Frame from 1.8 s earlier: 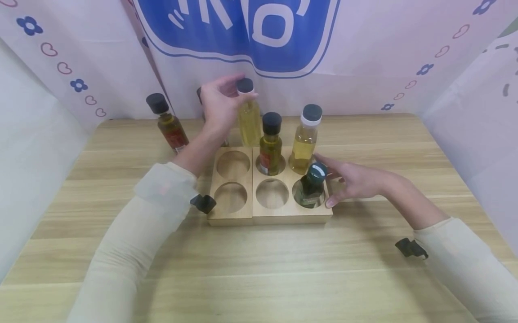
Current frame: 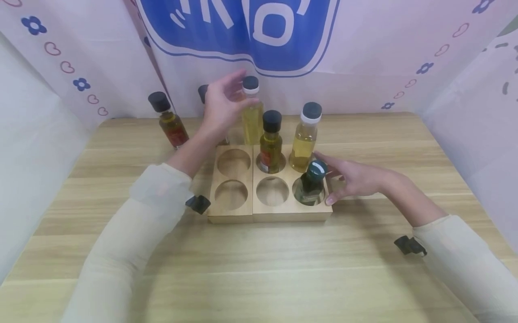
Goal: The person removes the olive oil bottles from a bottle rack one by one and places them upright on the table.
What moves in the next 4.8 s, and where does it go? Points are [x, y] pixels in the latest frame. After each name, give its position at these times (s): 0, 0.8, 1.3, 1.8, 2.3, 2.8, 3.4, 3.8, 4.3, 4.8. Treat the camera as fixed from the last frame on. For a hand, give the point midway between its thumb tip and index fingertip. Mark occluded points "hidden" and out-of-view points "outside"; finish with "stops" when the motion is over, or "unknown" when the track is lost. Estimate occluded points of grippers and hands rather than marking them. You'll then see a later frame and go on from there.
left hand: [245, 85] [237, 103] [251, 123] [260, 122] [266, 119] [268, 119] stops

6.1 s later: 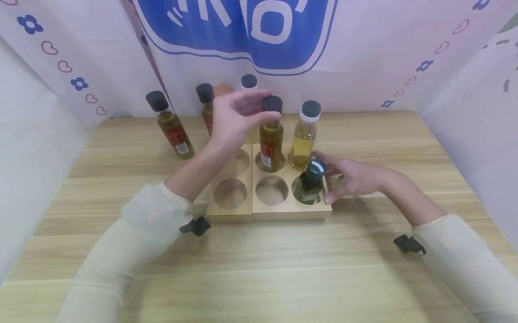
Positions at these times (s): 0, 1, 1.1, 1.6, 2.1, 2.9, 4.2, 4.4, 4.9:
red-labeled olive oil bottle with black cap: [271, 136] [272, 132] [272, 130] [274, 125] [277, 118] [277, 109] [283, 108] [283, 108] [285, 112]
left hand: [267, 102] [268, 95] [268, 93] [273, 83] [274, 73] [274, 67] [283, 72] [281, 73] [286, 80]

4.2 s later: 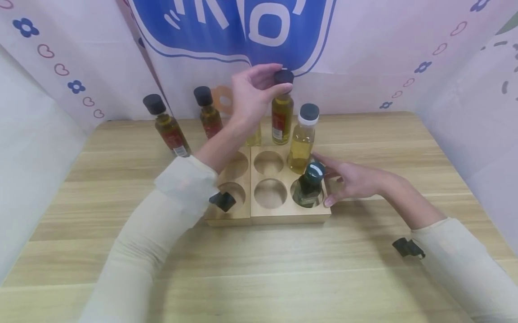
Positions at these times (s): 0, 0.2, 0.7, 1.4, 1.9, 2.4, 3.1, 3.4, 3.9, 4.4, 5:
left hand: [281, 75] [279, 75] [284, 83] [286, 82] [286, 84] [287, 86] [286, 86] [284, 90] [280, 95] [270, 107] [243, 131]

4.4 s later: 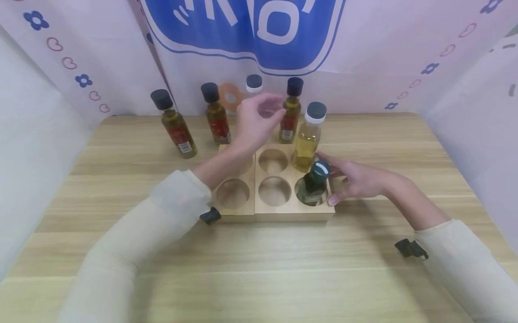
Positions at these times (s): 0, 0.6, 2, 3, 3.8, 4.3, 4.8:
left hand: [276, 105] [249, 129] [222, 161] [223, 162] unknown
right hand: [315, 176] [316, 176] [316, 176] [320, 173] [328, 151] [312, 127] [304, 113]

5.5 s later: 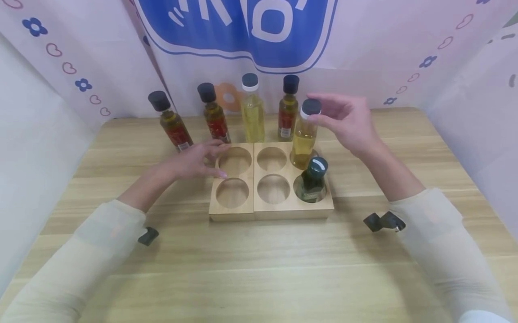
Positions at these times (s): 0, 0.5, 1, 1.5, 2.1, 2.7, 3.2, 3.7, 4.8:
clear bottle of golden oil: [304, 136] [304, 137] [307, 134] [310, 128] [313, 118] [318, 103] [317, 97] [317, 97] [316, 104]
right hand: [300, 109] [299, 111] [305, 103] [312, 92] [319, 80] [325, 63] [322, 58] [320, 59] [318, 71]

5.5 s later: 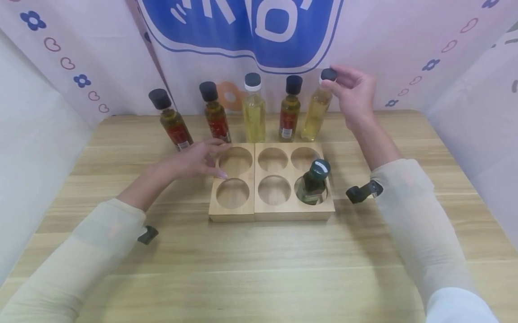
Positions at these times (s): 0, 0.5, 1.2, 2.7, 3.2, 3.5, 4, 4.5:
right hand: [318, 75] [319, 73] [318, 74] [325, 110] [315, 142] [310, 167] [308, 172] [308, 172]

